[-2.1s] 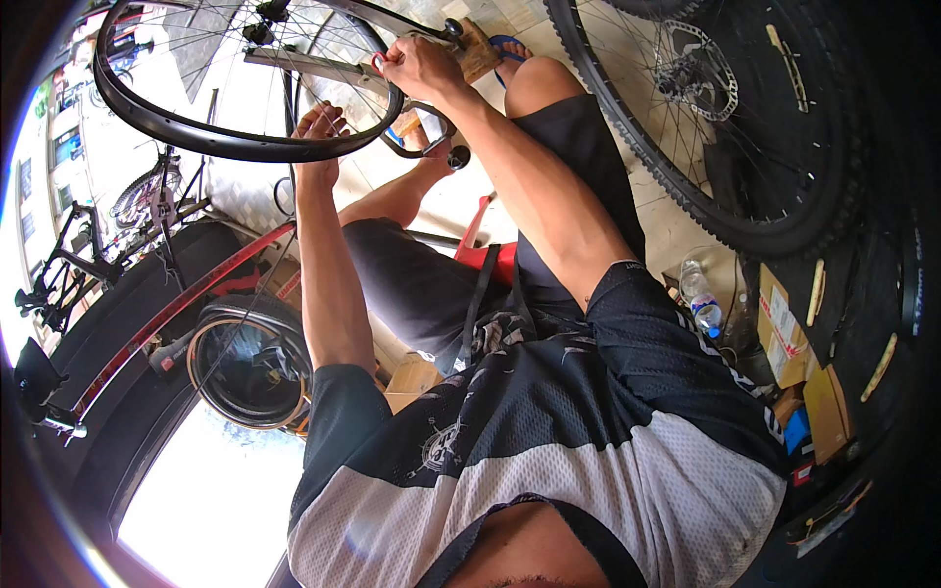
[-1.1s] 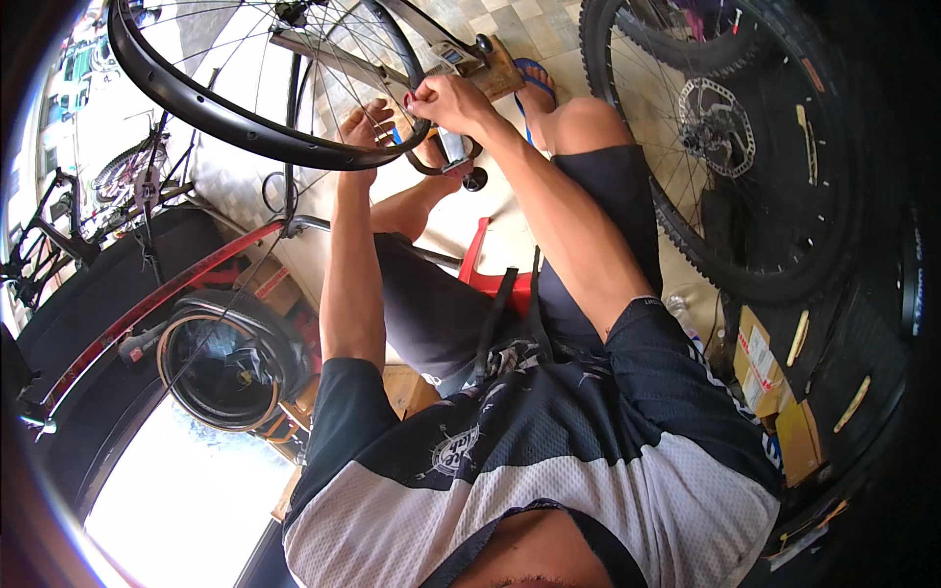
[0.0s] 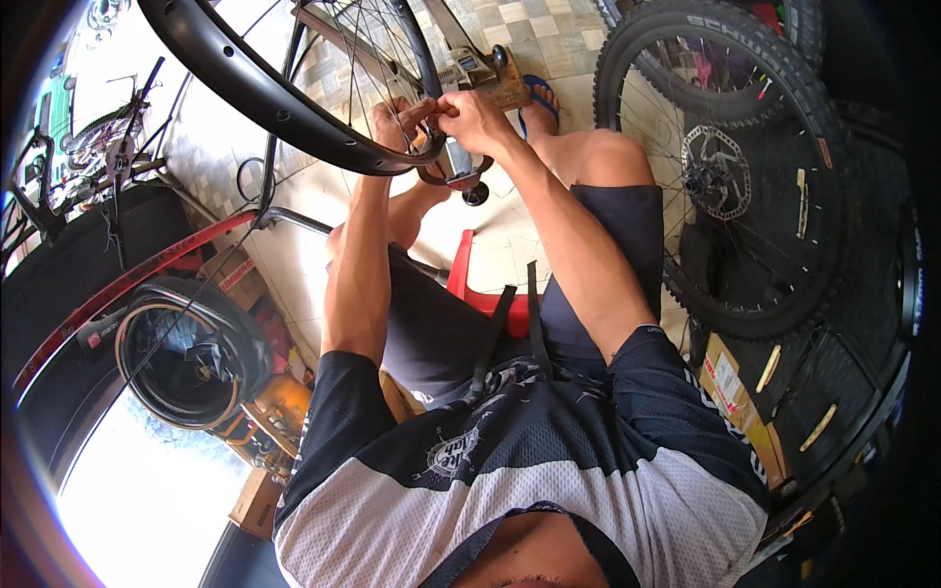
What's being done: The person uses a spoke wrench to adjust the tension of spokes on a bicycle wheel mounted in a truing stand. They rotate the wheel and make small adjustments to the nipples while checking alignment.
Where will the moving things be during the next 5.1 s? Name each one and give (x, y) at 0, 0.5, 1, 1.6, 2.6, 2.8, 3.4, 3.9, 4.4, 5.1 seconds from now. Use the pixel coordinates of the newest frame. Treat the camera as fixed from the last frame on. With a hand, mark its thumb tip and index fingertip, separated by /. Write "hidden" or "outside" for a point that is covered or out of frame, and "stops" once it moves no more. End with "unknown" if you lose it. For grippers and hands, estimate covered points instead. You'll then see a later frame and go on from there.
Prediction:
black spoked bicycle wheel without tire: (297, 62) (287, 60) (286, 67) (285, 67) (302, 5) (302, 5) (305, 3) (321, 0) outside outside
small red spoke wrench: (438, 107) (431, 100) (424, 110) (424, 107) (473, 48) (486, 49) (479, 51) stops
left hand: (428, 97)/(417, 122) (410, 99)/(411, 101) (409, 104)/(420, 108) (416, 101)/(410, 118) (401, 105)/(399, 98) (396, 104)/(395, 97) (397, 109)/(395, 103) (365, 109)/(372, 108) (273, 74)/(310, 86) (264, 74)/(284, 67)
right hand: (435, 119)/(436, 114) (433, 110)/(445, 108) (417, 121)/(428, 110) (422, 115)/(429, 110) (480, 64)/(488, 60) (490, 59)/(495, 61) (487, 61)/(489, 63) (481, 68)/(485, 70) stops

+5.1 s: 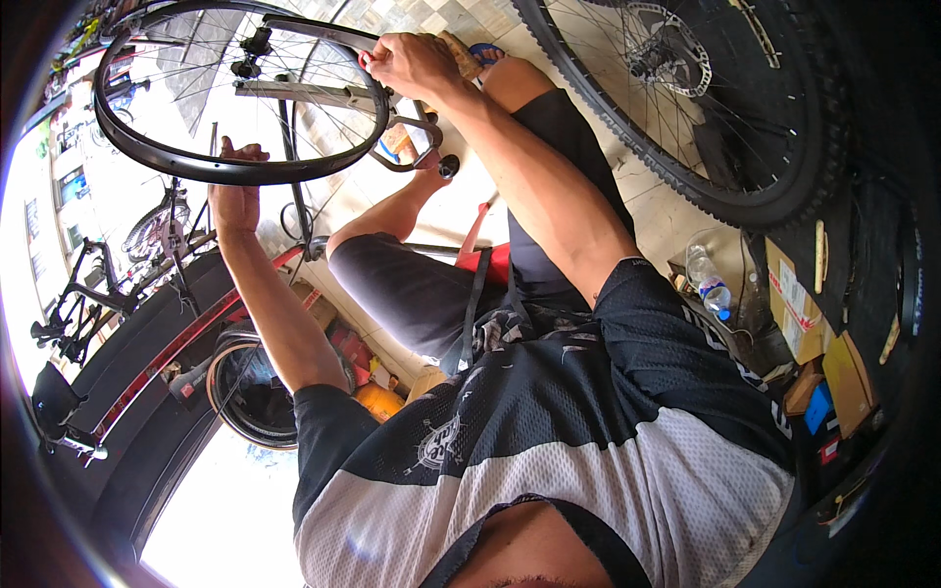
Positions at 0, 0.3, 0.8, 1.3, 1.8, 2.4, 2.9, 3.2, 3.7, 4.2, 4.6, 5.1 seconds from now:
black spoked bicycle wheel without tire: (243, 81) (242, 82) (242, 82) (242, 82) (241, 82) (242, 83) (242, 82) (241, 84) (242, 86) (243, 104) (253, 125) (260, 134)
small red spoke wrench: (365, 59) (365, 59) (365, 62) (365, 62) (365, 63) (367, 64) (366, 64) (367, 65) (365, 73) (365, 103) (368, 116) (371, 119)
left hand: (225, 148)/(239, 137) (277, 137)/(303, 144) (330, 122)/(354, 126) (298, 141)/(327, 145) (235, 157)/(247, 146) (345, 125)/(356, 122) (286, 148)/(297, 144) (232, 153)/(244, 141) (336, 135)/(346, 142) (361, 122)/(368, 128) (356, 119)/(361, 119) (360, 118)/(371, 129)
right hand: (373, 68)/(382, 61) (371, 69)/(382, 64) (372, 70)/(384, 66) (372, 71)/(382, 66) (373, 71)/(383, 68) (373, 73)/(383, 67) (373, 74)/(381, 70) (372, 74)/(381, 69) (372, 81)/(380, 77) (370, 108)/(380, 103) (369, 124)/(381, 117) (370, 128)/(375, 118)

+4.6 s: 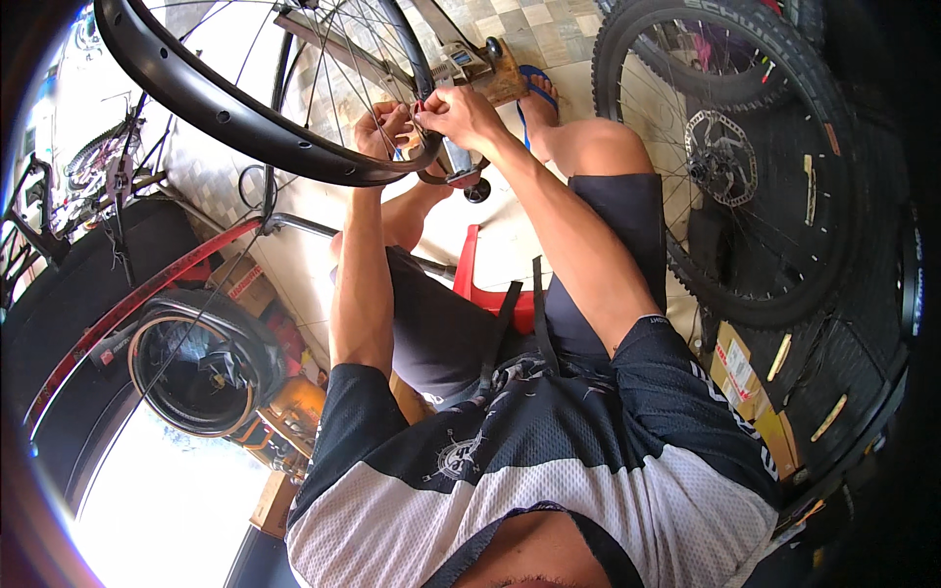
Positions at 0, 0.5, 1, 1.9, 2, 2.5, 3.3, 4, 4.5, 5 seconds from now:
small red spoke wrench: (418, 107) (419, 111) (417, 108) (423, 106) (426, 106) (434, 99) (425, 108) (423, 108) (422, 107) (435, 99)
left hand: (402, 105)/(403, 106) (407, 107)/(410, 122) (407, 97)/(401, 123) (414, 101)/(418, 108) (420, 102)/(423, 109) (419, 95)/(410, 116) (411, 91)/(409, 96) (418, 101)/(423, 118) (406, 88)/(404, 114) (403, 104)/(407, 111)
right hand: (418, 118)/(430, 114) (418, 123)/(424, 113) (417, 118)/(418, 112) (427, 116)/(434, 109) (427, 116)/(433, 109) (431, 108)/(434, 103) (428, 123)/(437, 119) (420, 124)/(431, 119) (431, 116)/(433, 114) (433, 108)/(445, 106)

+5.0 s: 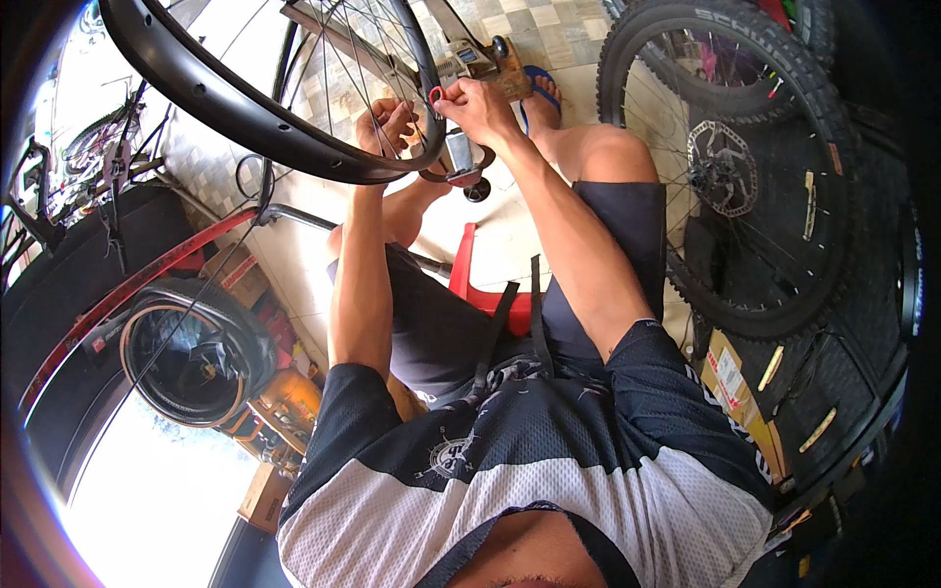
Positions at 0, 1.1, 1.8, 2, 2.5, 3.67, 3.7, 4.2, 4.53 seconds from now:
black spoked bicycle wheel without tire: (279, 66) (278, 66) (280, 64) (280, 65) (279, 65) (291, 15) (293, 9) (299, 11) (309, 13)
small red spoke wrench: (437, 97) (442, 100) (420, 112) (418, 111) (424, 109) (487, 72) (488, 66) (480, 68) (477, 68)
left hand: (405, 101)/(409, 108) (433, 97)/(418, 113) (397, 95)/(400, 100) (403, 96)/(406, 109) (418, 104)/(402, 131) (394, 103)/(395, 108) (394, 102)/(396, 107) (363, 109)/(372, 111) (260, 101)/(298, 98)
right hand: (435, 105)/(447, 104) (434, 109)/(437, 104) (421, 121)/(431, 118) (419, 124)/(427, 119) (424, 120)/(426, 114) (499, 76)/(500, 74) (499, 74)/(501, 71) (492, 72)/(497, 70) (487, 74)/(490, 71)

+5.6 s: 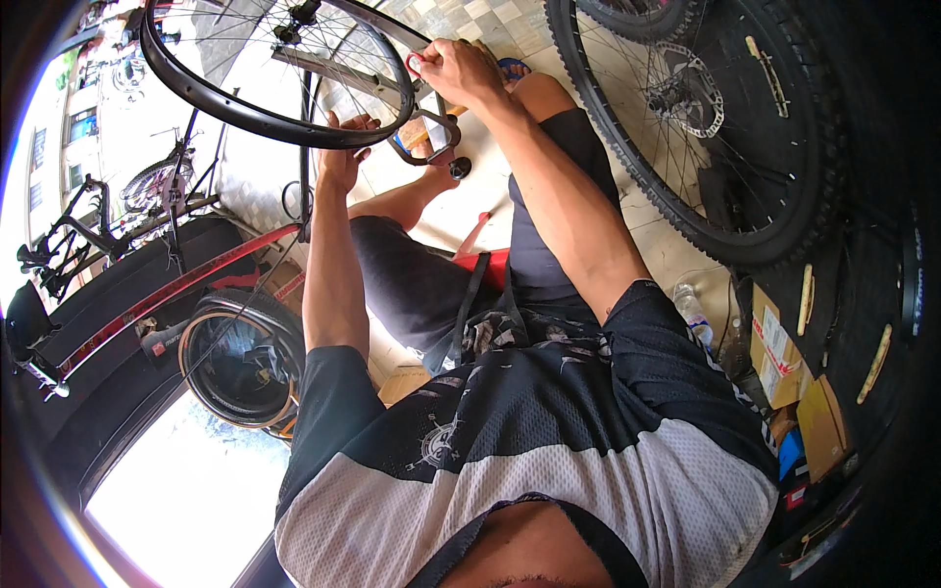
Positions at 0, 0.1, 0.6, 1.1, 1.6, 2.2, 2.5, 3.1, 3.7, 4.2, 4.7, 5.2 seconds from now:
left hand: (328, 112)/(366, 117) (330, 110)/(372, 115) (287, 123)/(333, 121) (143, 132)/(192, 82) (295, 124)/(328, 113) (220, 124)/(273, 106) (170, 121)/(228, 87) (271, 115)/(311, 104) (241, 122)/(281, 110) (235, 122)/(269, 102) (267, 122)/(298, 119) (275, 121)/(304, 112)

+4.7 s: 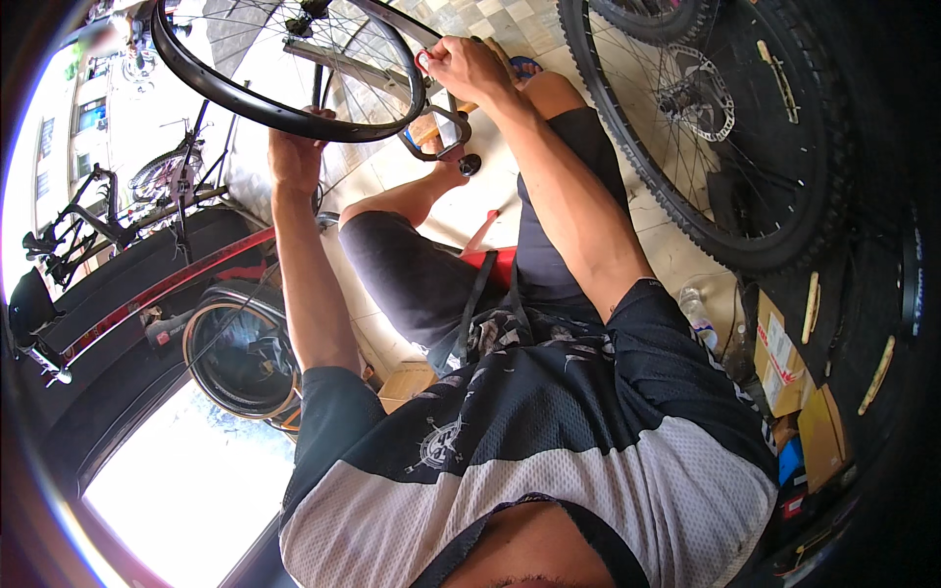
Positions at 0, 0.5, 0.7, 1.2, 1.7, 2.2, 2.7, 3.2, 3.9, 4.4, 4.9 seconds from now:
left hand: (277, 114)/(309, 112) (285, 114)/(315, 106) (303, 115)/(330, 115) (227, 119)/(266, 99) (236, 111)/(279, 97) (290, 112)/(327, 105) (243, 114)/(279, 97) (244, 102)/(281, 90) (263, 105)/(298, 98) (254, 110)/(287, 98) (239, 107)/(274, 98)

